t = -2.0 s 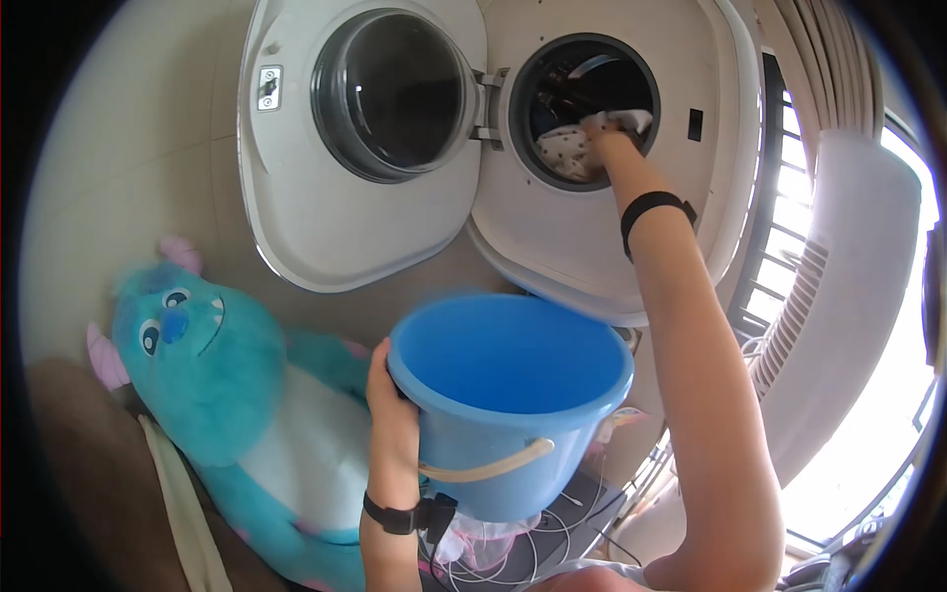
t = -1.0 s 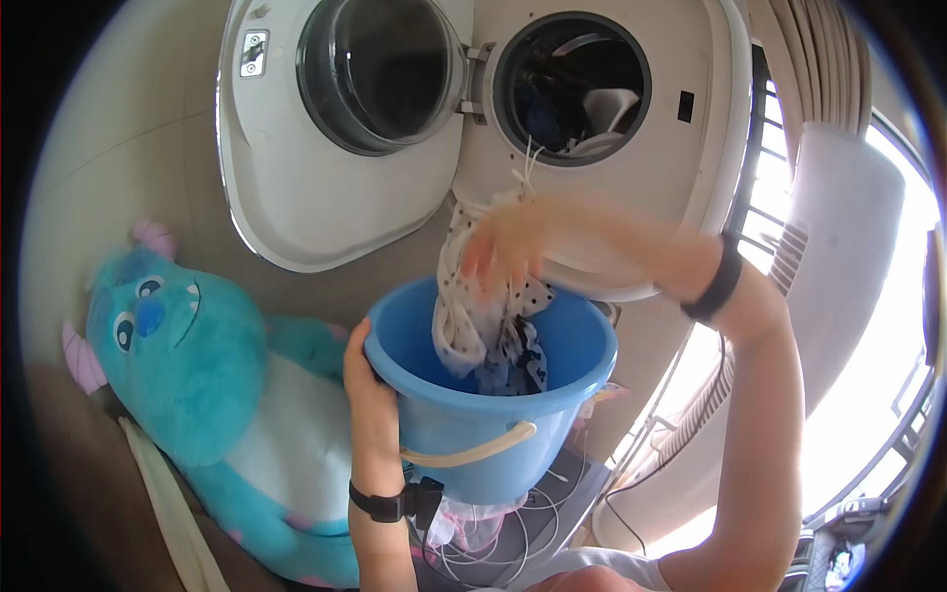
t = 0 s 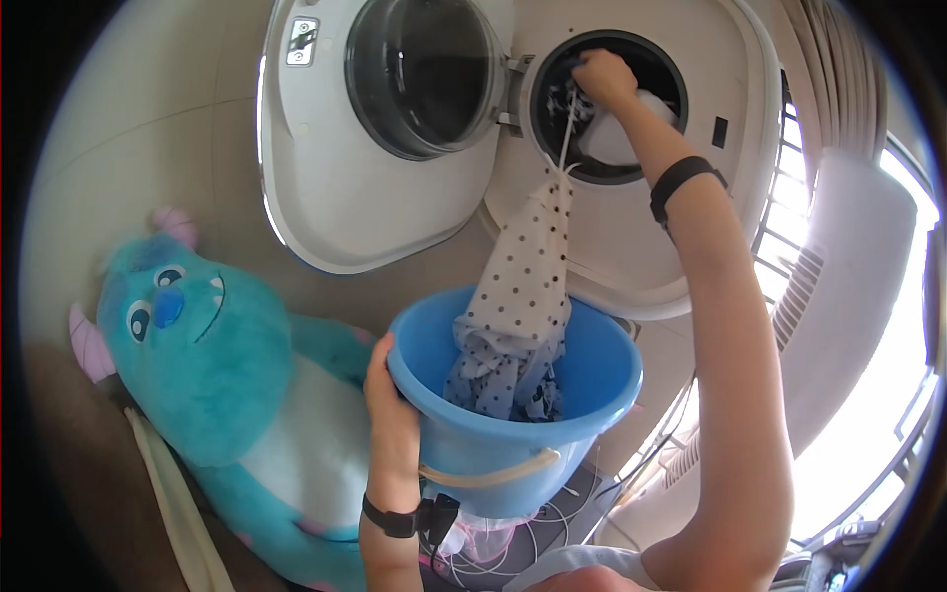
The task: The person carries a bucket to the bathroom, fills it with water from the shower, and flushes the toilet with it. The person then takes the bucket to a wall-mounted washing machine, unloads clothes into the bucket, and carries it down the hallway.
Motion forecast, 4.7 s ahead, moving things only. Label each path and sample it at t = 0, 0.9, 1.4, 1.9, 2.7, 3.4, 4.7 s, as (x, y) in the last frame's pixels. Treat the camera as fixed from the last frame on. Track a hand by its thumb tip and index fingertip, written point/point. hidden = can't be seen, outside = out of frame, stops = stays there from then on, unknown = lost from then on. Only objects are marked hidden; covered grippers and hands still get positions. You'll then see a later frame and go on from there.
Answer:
blue plastic bucket: (512, 403) (527, 407) (492, 403) (502, 400) (524, 399) stops
white polka-dot clothes: (515, 318) (474, 438) (474, 438) (474, 438) (474, 438) hidden hidden
navy and white clothes bundle: (604, 118) (433, 424) stops
white garment: hidden hidden hidden (612, 139) (574, 148) (494, 461) (494, 461)
left hand: (399, 341)/(415, 327) (423, 373)/(420, 350) (401, 366)/(406, 350) (408, 367)/(414, 352) (426, 369)/(423, 349) (414, 360)/(434, 354) (412, 371)/(430, 362)
right hand: (581, 73)/(583, 61) (588, 145)/(596, 145) (622, 130)/(626, 128) (608, 98)/(620, 107) (547, 16)/(540, 23) (613, 141)/(633, 139) (547, 141)/(552, 141)

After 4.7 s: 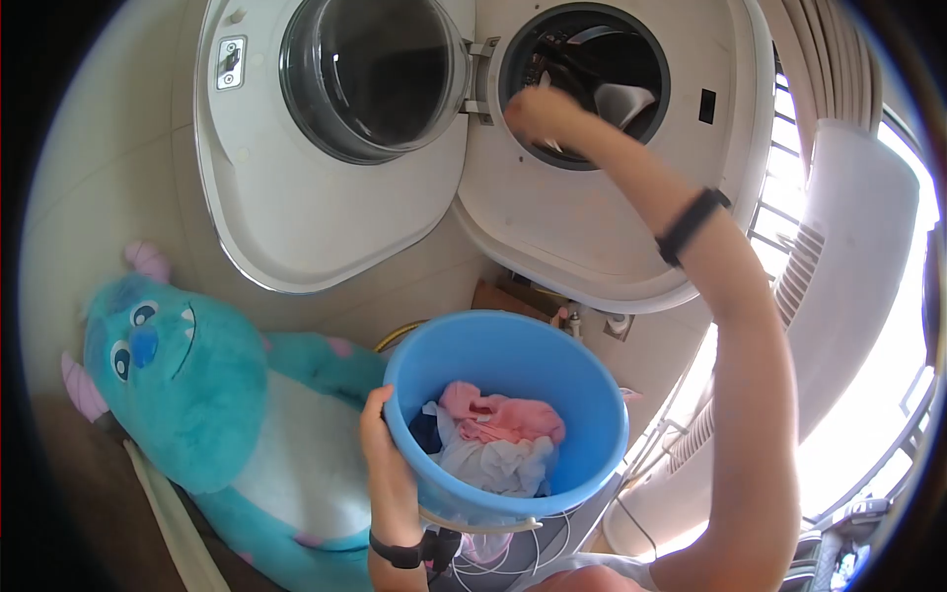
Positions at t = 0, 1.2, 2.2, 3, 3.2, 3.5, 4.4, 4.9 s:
blue plastic bucket: (503, 417) (454, 426) (504, 422) (501, 432) (502, 428) (502, 433) (507, 430) (509, 427)
left hand: (382, 393)/(403, 381) (351, 403)/(366, 404) (391, 419)/(388, 395) (376, 412)/(396, 397) (380, 410)/(403, 399) (379, 411)/(401, 401) (394, 408)/(408, 398) (399, 397)/(411, 390)
right hand: (516, 128)/(523, 128) (595, 130)/(598, 112) (537, 144)/(539, 143) (555, 146)/(570, 150) (516, 106)/(525, 117) (594, 105)/(603, 88) (599, 144)/(606, 124) (524, 101)/(541, 99)

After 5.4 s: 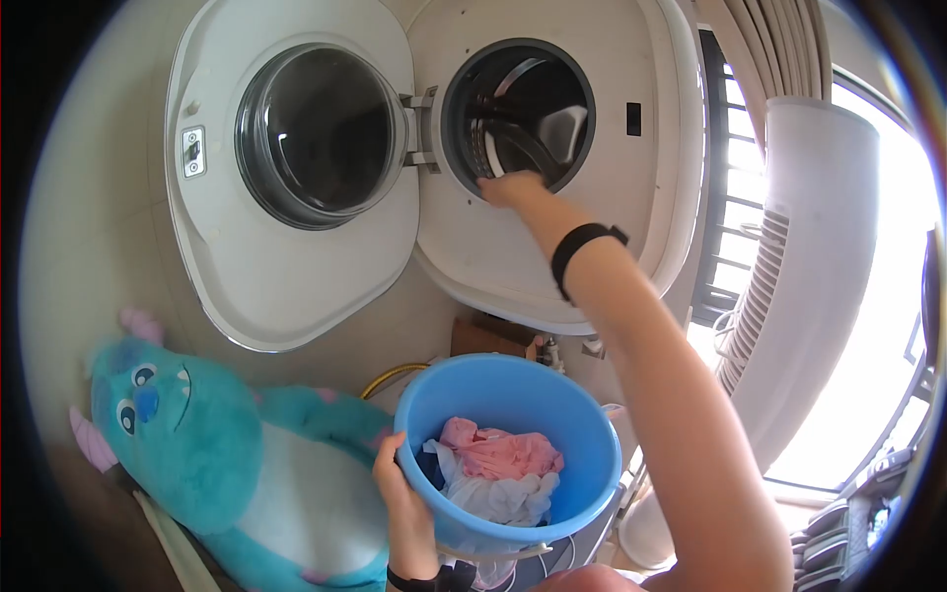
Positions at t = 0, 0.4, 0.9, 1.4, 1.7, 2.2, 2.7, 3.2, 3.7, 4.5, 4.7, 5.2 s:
blue plastic bucket: (507, 453) (496, 465) (517, 471) (554, 482) (612, 520) outside hidden hidden hidden hidden hidden hidden
washing machine door: (296, 163) (296, 163) (353, 138) (533, 210) (578, 243) (578, 243) hidden hidden hidden hidden hidden hidden
left hand: (396, 432)/(410, 429) (399, 433)/(410, 430) (405, 439)/(415, 436) (437, 468)/(446, 453) (482, 541)/(491, 518) unknown
right hand: (485, 184)/(502, 180) (161, 289)/(132, 243) (273, 390)/(302, 347) (598, 269)/(608, 256) (611, 334)/(611, 304) (683, 570)/(647, 565) unknown

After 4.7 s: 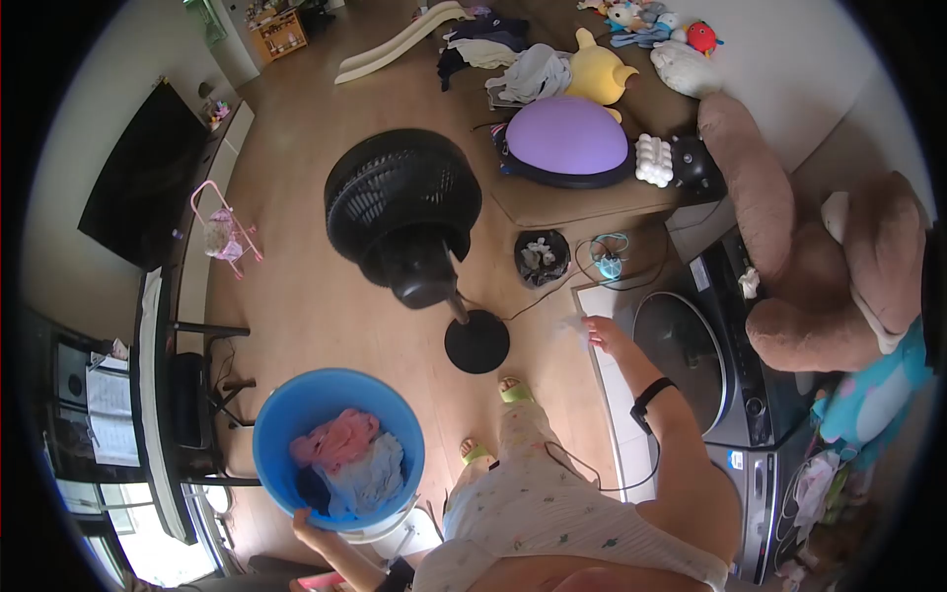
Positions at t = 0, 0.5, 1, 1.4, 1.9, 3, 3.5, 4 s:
blue plastic bucket: (339, 448) (353, 411) (312, 406) (242, 362) (207, 252) (284, 79) (282, 47) (283, 30)
small white laundry sheet: (573, 326) (548, 239) hidden hidden hidden hidden hidden hidden
left hand: (299, 508)/(301, 507) (334, 459)/(326, 463) (297, 481)/(292, 484) (216, 406)/(214, 406) (172, 267)/(172, 262) (178, 62)/(178, 61) (203, 34)/(203, 33) (216, 16)/(217, 17)
right hand: (579, 317)/(577, 320) (553, 248)/(557, 251) (532, 343)/(532, 347) (438, 389)/(448, 391) (249, 245)/(257, 255) (285, 82)/(288, 83) (283, 46)/(285, 46) (280, 34)/(281, 34)

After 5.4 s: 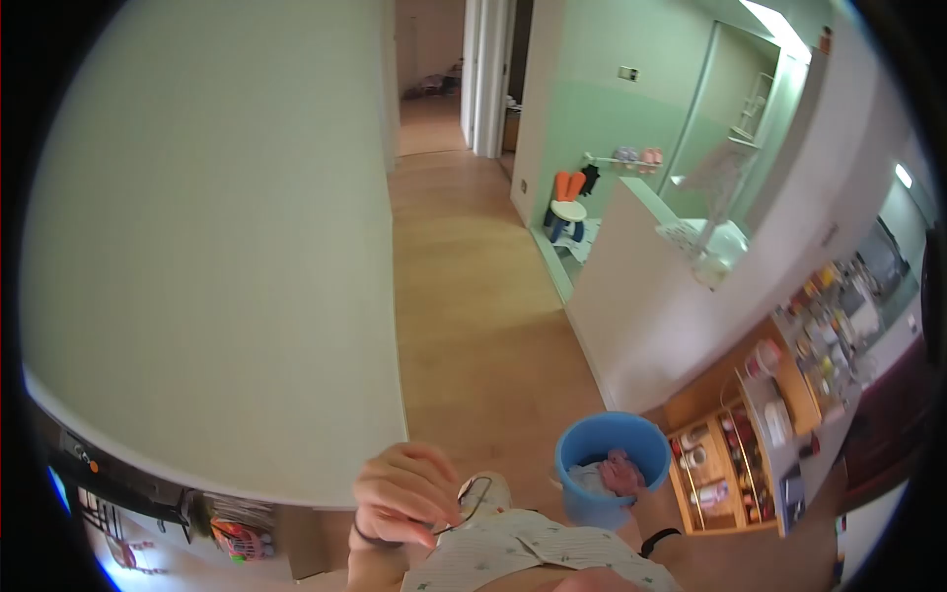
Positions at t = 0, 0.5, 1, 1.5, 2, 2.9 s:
blue plastic bucket: (611, 466) (568, 270) (520, 174) (484, 126) (458, 102) (426, 85)
left hand: (430, 541)/(427, 513) (421, 186)/(416, 184) (422, 140)/(416, 141) (412, 89)/(408, 89) (407, 82)/(404, 83) (397, 63)/(391, 62)
right hand: (624, 486)/(628, 482) (589, 279)/(588, 283) (535, 181)/(537, 178) (490, 128)/(492, 129) (464, 104)/(466, 102) (430, 81)/(431, 84)

